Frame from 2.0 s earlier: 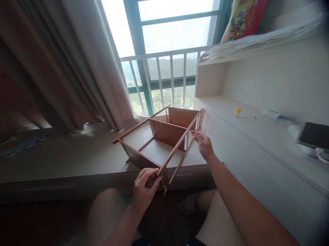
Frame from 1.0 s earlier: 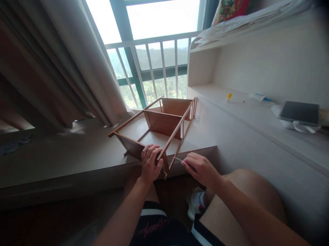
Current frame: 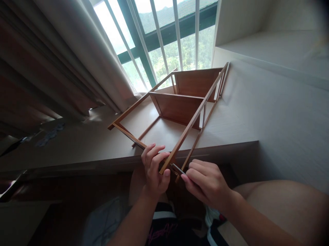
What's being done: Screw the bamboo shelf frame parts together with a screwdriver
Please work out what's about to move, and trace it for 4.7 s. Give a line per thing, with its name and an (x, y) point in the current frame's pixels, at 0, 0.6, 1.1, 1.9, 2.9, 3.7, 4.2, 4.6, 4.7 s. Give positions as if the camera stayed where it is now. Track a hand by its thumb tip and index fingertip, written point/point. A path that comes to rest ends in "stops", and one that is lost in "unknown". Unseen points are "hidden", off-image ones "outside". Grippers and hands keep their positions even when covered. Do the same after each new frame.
right hand: (185, 178)/(193, 188) (184, 178)/(191, 186) (185, 170)/(185, 193) (185, 177)/(195, 191) (185, 177)/(195, 186) (186, 170)/(194, 190) (183, 179)/(193, 190) (184, 176)/(191, 183) (184, 176)/(191, 183)

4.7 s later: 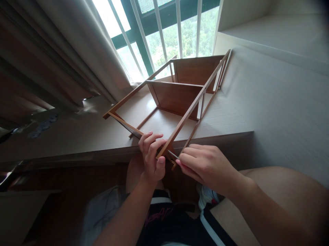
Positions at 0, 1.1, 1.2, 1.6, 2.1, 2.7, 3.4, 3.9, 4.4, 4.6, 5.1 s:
right hand: (180, 162)/(187, 168) (180, 157)/(189, 172) (179, 158)/(189, 173) (177, 162)/(191, 172) (180, 162)/(189, 169) (181, 153)/(191, 168) (176, 163)/(188, 174) (177, 159)/(190, 170) (181, 156)/(190, 172) (179, 160)/(191, 176) (176, 162)/(189, 173)

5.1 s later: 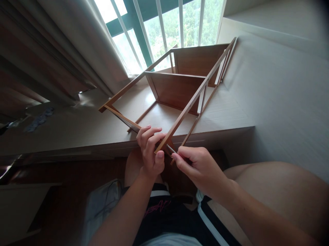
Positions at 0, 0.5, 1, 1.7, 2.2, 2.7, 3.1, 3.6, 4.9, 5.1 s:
right hand: (175, 156)/(188, 168) (176, 151)/(189, 164) (176, 154)/(188, 170) (178, 155)/(187, 163) (177, 156)/(187, 165) (178, 148)/(188, 165) (176, 153)/(189, 167) (175, 154)/(190, 164) (173, 150)/(185, 165) (173, 153)/(189, 165)

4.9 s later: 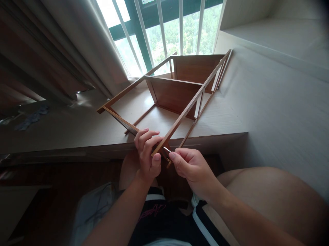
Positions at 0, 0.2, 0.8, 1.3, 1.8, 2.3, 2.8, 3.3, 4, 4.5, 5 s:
bamboo shelf frame: (169, 101) (169, 101) (169, 102) (169, 102) (169, 102) (167, 103) (167, 103) (166, 104) (163, 105) stops
right hand: (170, 154)/(181, 168) (170, 156)/(185, 168) (170, 156)/(184, 167) (175, 150)/(185, 169) (169, 157)/(182, 171) (171, 157)/(185, 167) (170, 156)/(185, 168) (173, 151)/(181, 171) (173, 158)/(172, 163) (173, 160)/(172, 164) (173, 159)/(171, 157)

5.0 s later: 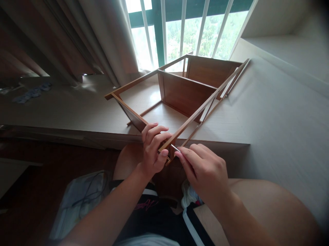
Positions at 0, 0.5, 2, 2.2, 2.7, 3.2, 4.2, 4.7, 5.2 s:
metal hex key: (175, 148) (175, 148) (176, 149) (180, 152) (178, 151) (175, 148) stops
right hand: (180, 157)/(177, 155) (179, 155)/(182, 163) (179, 156)/(175, 149) (180, 155)/(189, 154) (180, 158)/(193, 164) (180, 154)/(189, 170) (181, 156)/(190, 169) (180, 156)/(190, 165) (181, 156)/(191, 165)

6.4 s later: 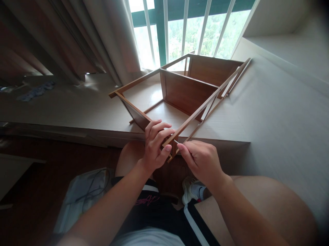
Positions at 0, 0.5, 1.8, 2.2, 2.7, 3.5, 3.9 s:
metal hex key: (177, 142) (178, 143) (179, 145) (184, 149) (171, 174) (168, 157) (173, 161)
left hand: (171, 148)/(175, 134) (171, 148)/(175, 134) (170, 149)/(174, 134) (171, 149)/(174, 134) (164, 168)/(167, 165) (162, 156)/(161, 154) (169, 160)/(170, 158)
right hand: (179, 148)/(188, 160) (179, 146)/(185, 159) (186, 139)/(185, 164) (173, 152)/(182, 168) (163, 183)/(172, 186) (175, 160)/(178, 167) (179, 162)/(181, 175)

